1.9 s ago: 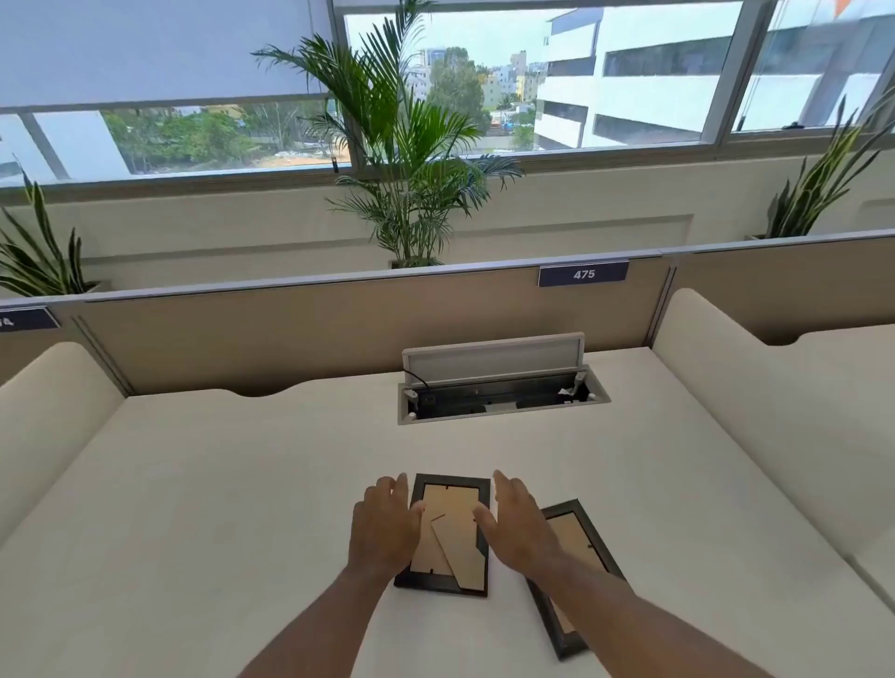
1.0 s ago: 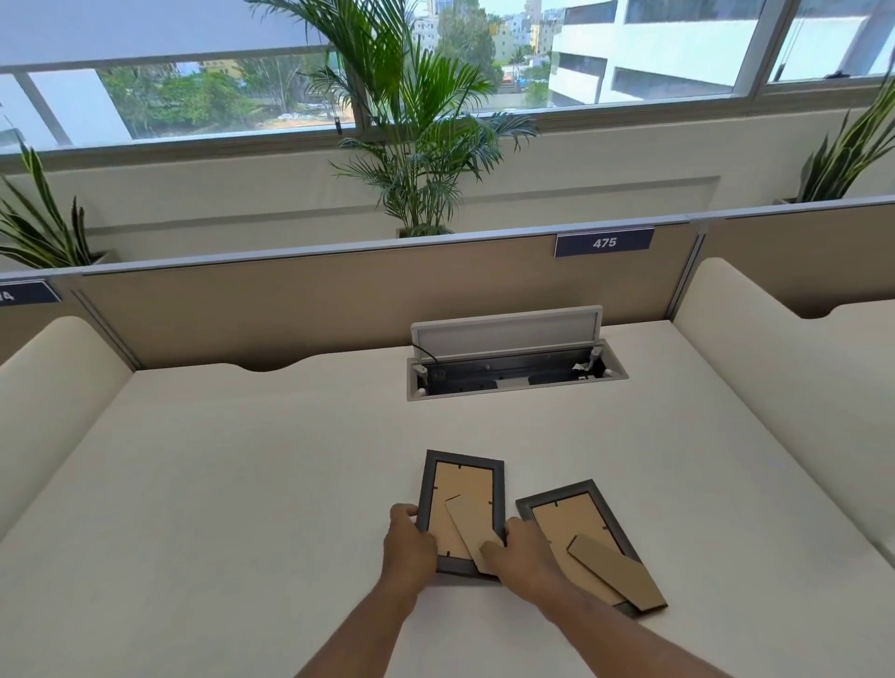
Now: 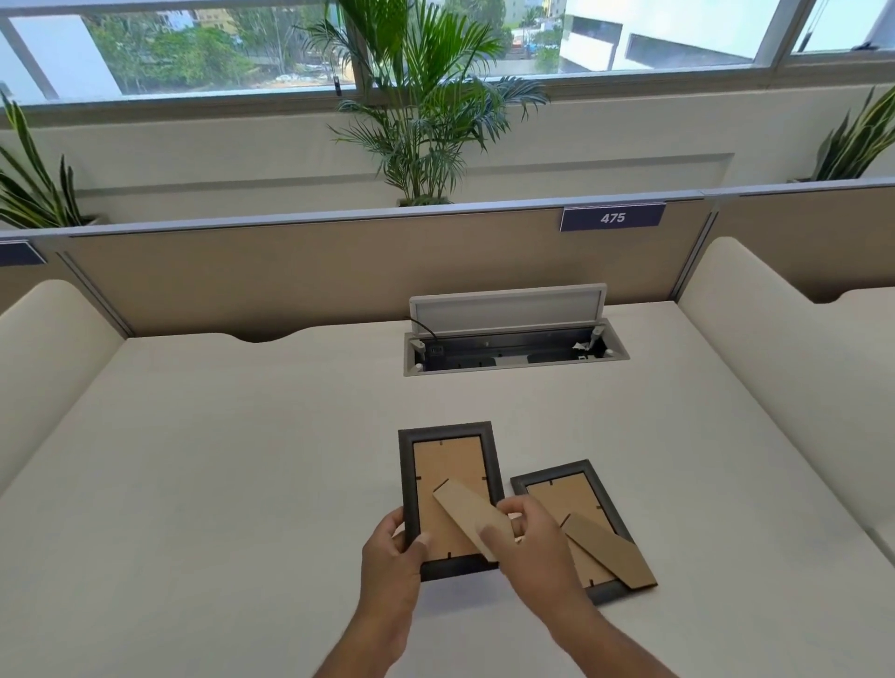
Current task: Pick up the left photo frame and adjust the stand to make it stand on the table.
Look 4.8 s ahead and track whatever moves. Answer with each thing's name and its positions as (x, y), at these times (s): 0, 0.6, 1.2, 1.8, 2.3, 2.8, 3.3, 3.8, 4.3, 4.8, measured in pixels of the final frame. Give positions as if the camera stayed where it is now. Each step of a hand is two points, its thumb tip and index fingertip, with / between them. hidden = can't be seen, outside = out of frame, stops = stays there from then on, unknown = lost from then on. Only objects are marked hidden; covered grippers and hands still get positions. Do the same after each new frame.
black photo frame with green birthday picture: (453, 500) (441, 495) (449, 481) (447, 461) (431, 476) (403, 461) (385, 444) stops
left hand: (427, 531)/(416, 505) (422, 535)/(420, 511) (476, 528)/(455, 504) (483, 544)/(456, 496) (385, 484)/(396, 463) (357, 480)/(366, 460) (343, 463)/(351, 443) (346, 464)/(347, 448) (348, 477)/(333, 461) (405, 525)/(403, 515)
right hand: (482, 524)/(495, 504) (493, 497)/(496, 477) (411, 462)/(458, 396) (451, 438)/(451, 416) (466, 439)/(457, 427) (446, 445)/(430, 426) (423, 462)/(422, 421) (425, 461)/(427, 418) (439, 464)/(458, 428) (518, 530)/(585, 473)

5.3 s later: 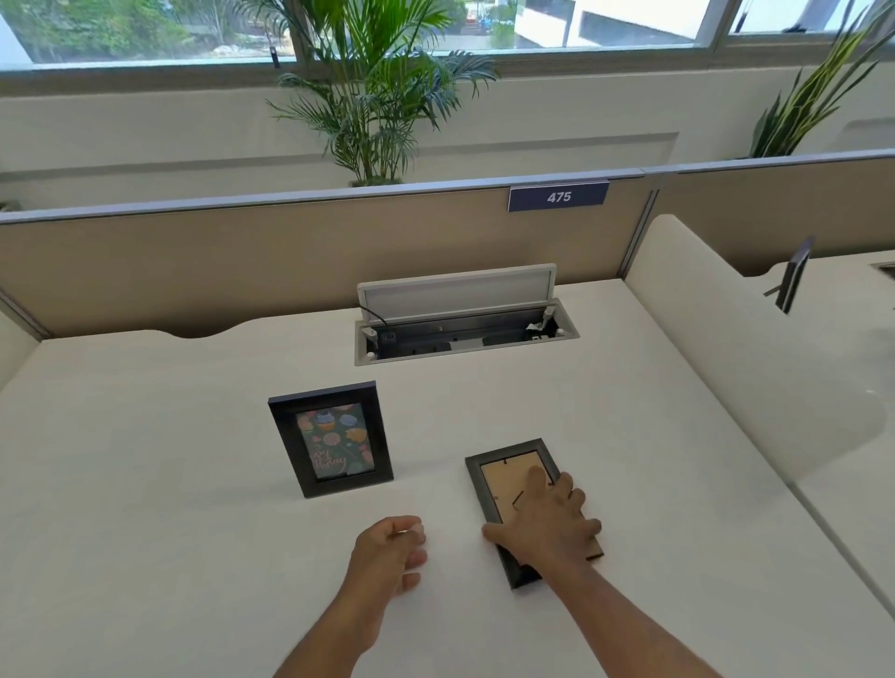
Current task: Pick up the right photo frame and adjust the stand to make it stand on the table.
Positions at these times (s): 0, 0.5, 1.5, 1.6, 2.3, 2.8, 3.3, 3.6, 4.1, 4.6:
brown photo frame with colorful balloon picture: (526, 509) (482, 488) (458, 494) (458, 493) (468, 477) (473, 439) (487, 435) (478, 420) (472, 409) (470, 417)
left hand: (418, 531)/(422, 525) (461, 491)/(466, 474) (436, 494)/(434, 473) (436, 492)/(433, 473) (462, 481)/(476, 470) (487, 477)/(477, 433) (433, 438)/(451, 428) (428, 434)/(445, 422) (431, 426)/(443, 411) (428, 436)/(440, 422)
right hand: (487, 532)/(535, 485) (448, 503)/(491, 453) (483, 517)/(501, 482) (482, 520)/(501, 483) (410, 453)/(463, 398) (479, 408)/(487, 382) (513, 392)/(507, 377) (525, 385)/(520, 377) (503, 418)/(503, 391) (499, 432)/(500, 401)

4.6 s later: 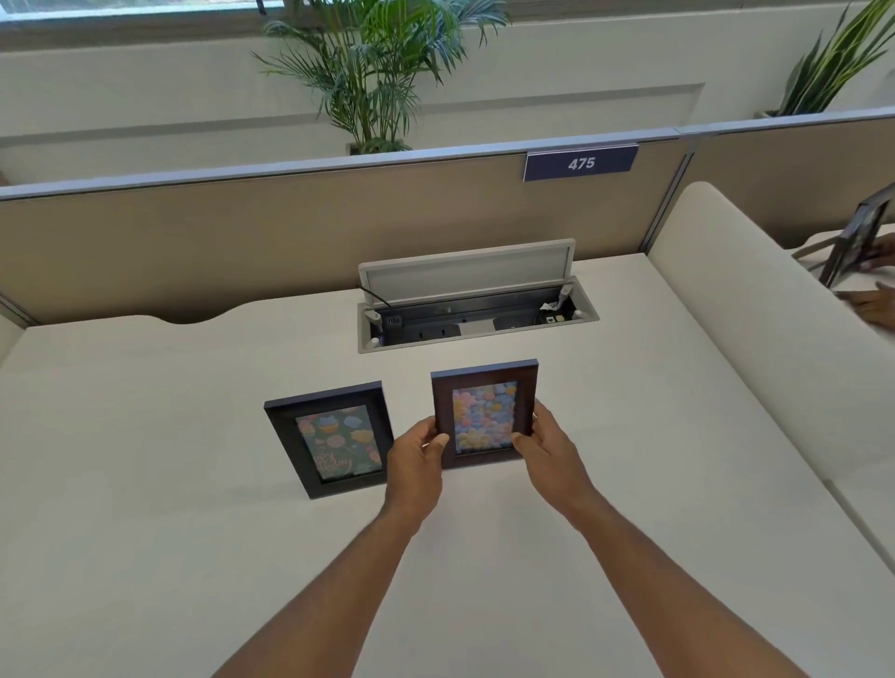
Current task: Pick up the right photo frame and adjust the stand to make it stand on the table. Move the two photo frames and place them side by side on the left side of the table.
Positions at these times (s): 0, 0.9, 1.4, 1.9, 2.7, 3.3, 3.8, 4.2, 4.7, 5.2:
black photo frame with green birthday picture: (336, 440) (336, 440) (336, 440) (338, 444) (192, 384) (148, 347) (151, 353) stops
left hand: (439, 435)/(451, 420) (402, 477)/(387, 443) (283, 493)/(265, 461) (303, 502)/(308, 445) (167, 445)/(157, 395) (129, 398)/(115, 360) (131, 404)/(115, 367) (120, 413)/(87, 384) (144, 422)/(113, 384) (269, 402)/(243, 350)
right hand: (516, 434)/(517, 398) (504, 458)/(514, 430) (397, 462)/(413, 423) (373, 479)/(376, 438) (231, 403)/(227, 376) (182, 368)/(181, 345) (182, 375)/(184, 348) (179, 361)/(212, 331) (194, 335)/(227, 295) (395, 292)/(423, 245)

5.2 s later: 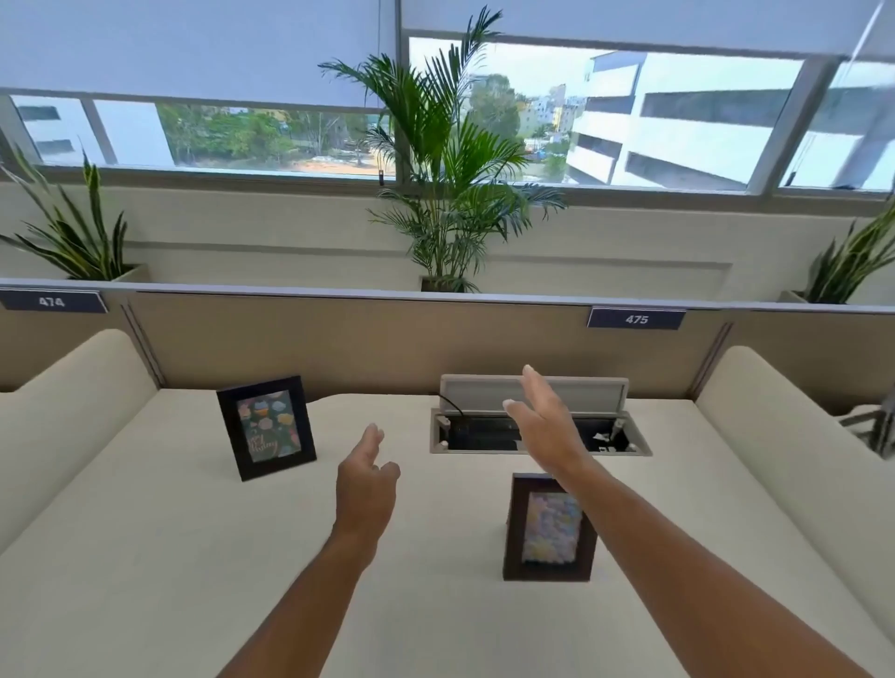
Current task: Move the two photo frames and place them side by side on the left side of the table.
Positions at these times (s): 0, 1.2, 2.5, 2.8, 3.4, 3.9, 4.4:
brown photo frame with colorful balloon picture: (552, 528) (552, 528) (417, 454) (381, 428) (353, 405) stops
left hand: (386, 476)/(369, 429) (504, 542)/(492, 500) (398, 505)/(393, 454) (369, 475)/(355, 434) (350, 452)/(332, 411) (348, 468)/(317, 438) (229, 493)/(207, 476)
right hand: (507, 399)/(525, 367) (607, 536)/(610, 512) (447, 480)/(441, 455) (410, 452)/(409, 432) (380, 426)/(377, 407) (381, 424)/(379, 414) (383, 419)/(384, 413)

